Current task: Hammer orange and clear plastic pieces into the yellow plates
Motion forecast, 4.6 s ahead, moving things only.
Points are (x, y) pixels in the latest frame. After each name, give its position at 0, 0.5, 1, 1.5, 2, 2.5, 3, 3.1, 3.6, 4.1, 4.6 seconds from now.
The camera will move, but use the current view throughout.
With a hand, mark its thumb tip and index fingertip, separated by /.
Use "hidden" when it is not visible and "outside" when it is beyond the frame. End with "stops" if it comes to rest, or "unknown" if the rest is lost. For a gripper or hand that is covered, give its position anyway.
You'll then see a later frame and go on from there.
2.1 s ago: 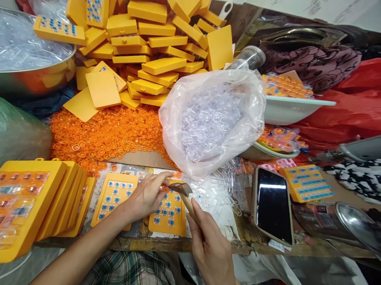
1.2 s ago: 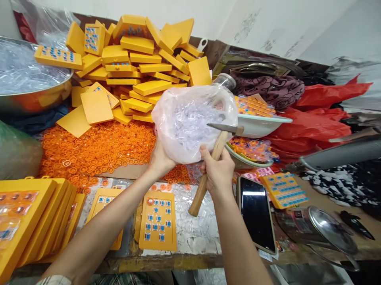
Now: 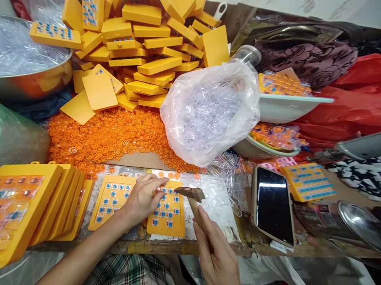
small wooden-handled hammer: (196, 211) (192, 208) (184, 210) (185, 208) (189, 213) (180, 203) (198, 209) (198, 209) (195, 210) (186, 205) (200, 211)
left hand: (161, 192)/(167, 183) (162, 171)/(166, 174) (151, 161)/(158, 166) (149, 161)/(156, 162) (161, 186)/(170, 168) (163, 189)/(163, 165) (142, 152)/(145, 151) (142, 152)/(144, 153) (167, 185)/(173, 174) (169, 189)/(174, 173) (136, 155)/(141, 157)
right hand: (197, 230)/(198, 206) (193, 225)/(196, 202) (178, 220)/(184, 200) (178, 220)/(186, 201) (190, 227)/(190, 205) (190, 222)/(181, 199) (197, 223)/(202, 203) (197, 224)/(201, 205) (196, 225)/(198, 206) (193, 223)/(187, 200) (199, 224)/(204, 204)

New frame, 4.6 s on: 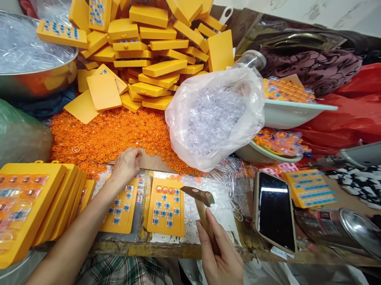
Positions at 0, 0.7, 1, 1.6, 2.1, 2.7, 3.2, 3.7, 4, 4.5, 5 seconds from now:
small wooden-handled hammer: (204, 215) (199, 216) (195, 211) (205, 217) (196, 222) (197, 224) (200, 220) (186, 198) (187, 199) (203, 216) (190, 226)
left hand: (139, 157)/(143, 158) (178, 193)/(188, 178) (176, 193)/(185, 176) (153, 160)/(155, 160) (164, 196)/(172, 182) (179, 200)/(184, 182) (175, 197)/(178, 183) (160, 165)/(162, 166) (157, 161)/(157, 166) (156, 168)/(162, 164) (168, 206)/(172, 192)
right hand: (202, 228)/(208, 209) (201, 232)/(202, 210) (203, 230)/(199, 207) (201, 229)/(208, 211) (197, 240)/(198, 219) (201, 243)/(200, 218) (201, 235)/(202, 212) (183, 204)/(183, 189) (185, 206)/(185, 190) (199, 229)/(205, 209) (193, 243)/(192, 220)

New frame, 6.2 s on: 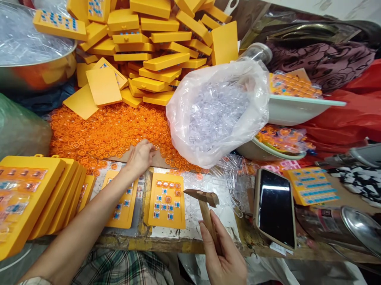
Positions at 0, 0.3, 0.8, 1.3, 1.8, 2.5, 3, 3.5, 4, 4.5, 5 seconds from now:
small wooden-handled hammer: (207, 217) (205, 217) (204, 226) (201, 239) (208, 228) (195, 227) (184, 231) (203, 227) (201, 230) (185, 231) (177, 226)
left hand: (152, 151)/(155, 150) (148, 150)/(151, 151) (156, 171)/(163, 159) (171, 210)/(176, 186) (162, 157)/(165, 158) (162, 189)/(167, 181) (161, 208)/(169, 193) (156, 153)/(160, 156) (156, 182)/(163, 174) (156, 207)/(163, 189) (153, 206)/(161, 188)
right hand: (202, 229)/(209, 211) (201, 227)/(207, 211) (200, 238)/(208, 220) (202, 254)/(201, 235) (206, 241)/(213, 224) (196, 241)/(198, 221) (196, 251)/(190, 228) (202, 239)/(208, 223) (200, 243)/(207, 226) (190, 248)/(185, 226) (189, 246)/(179, 220)

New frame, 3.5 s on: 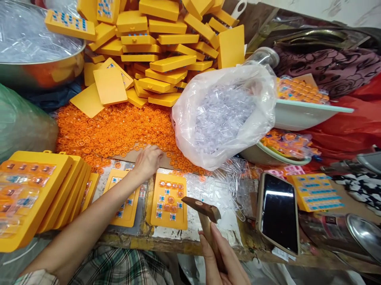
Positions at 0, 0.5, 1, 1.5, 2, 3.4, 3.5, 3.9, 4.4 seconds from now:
small wooden-handled hammer: (207, 229) (205, 232) (189, 232) (180, 227) (202, 228) (186, 233) (185, 233) (179, 173) (173, 167)
yellow plate with blue studs: (169, 201) (169, 201) (169, 201) (169, 201) (169, 201) (169, 201) (169, 201) (172, 205) (166, 220)
left hand: (160, 153)/(164, 156) (160, 182)/(167, 175) (159, 207)/(166, 189) (156, 206)/(165, 189) (154, 151)/(152, 145) (155, 218)/(162, 203) (156, 219)/(160, 202) (158, 233)/(165, 176) (140, 230)/(165, 198)
right hand: (205, 241)/(213, 225) (203, 246)/(211, 228) (193, 250)/(189, 228) (192, 247)/(183, 221) (201, 242)/(206, 223) unknown

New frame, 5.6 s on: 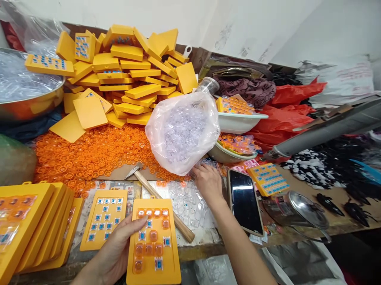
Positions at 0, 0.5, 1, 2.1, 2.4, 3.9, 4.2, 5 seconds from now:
yellow plate with blue studs: (153, 241) (153, 227) (149, 227) (150, 219) (147, 215) (144, 215) (129, 214) (144, 219)
clear plastic strip: hidden (153, 216) (151, 220) (149, 205) (148, 205) (144, 211) (128, 203) (144, 209)
clear plastic strip: hidden hidden hidden (198, 169) (158, 233) hidden hidden (187, 205)
left hand: (147, 216)/(155, 209) (142, 205)/(151, 200) (140, 212)/(149, 202) (144, 211)/(151, 205) (152, 231)/(155, 205) (152, 232)/(142, 213) (134, 227)/(132, 201) (153, 236)/(153, 210)
right hand: (190, 166)/(191, 161) (160, 219)/(159, 212) (155, 221)/(159, 209) (197, 177)/(196, 172) (157, 236)/(156, 232) (179, 209)/(180, 197) (189, 200)/(184, 194) (185, 209)/(183, 200)

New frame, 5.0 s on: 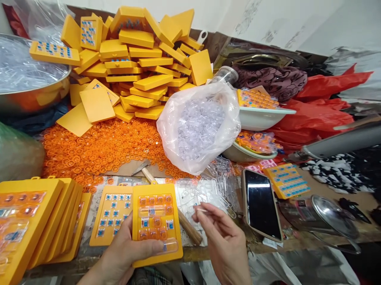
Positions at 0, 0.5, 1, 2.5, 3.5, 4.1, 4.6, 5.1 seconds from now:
yellow plate with blue studs: (157, 223) (159, 220) (162, 217) (156, 215) (160, 218) (159, 223) (166, 228) (168, 224)
clear plastic strip: (155, 211) (160, 212) (164, 219) (154, 201) hidden hidden hidden hidden
clear plastic strip: (201, 208) (157, 233) hidden (157, 235) hidden hidden hidden hidden
left hand: (167, 244)/(165, 212) (170, 241)/(164, 215) (167, 245)/(164, 218) (154, 205)/(156, 194) (163, 213)/(162, 201) (164, 222)/(160, 213) (181, 239)/(165, 220) (175, 235)/(162, 222)
right hand: (199, 213)/(196, 202) (159, 235)/(160, 231) (153, 235)/(177, 210) (204, 118)/(200, 116) (177, 229)/(171, 223) (176, 226)/(184, 215) (185, 237)/(180, 206) (177, 227)/(177, 205)

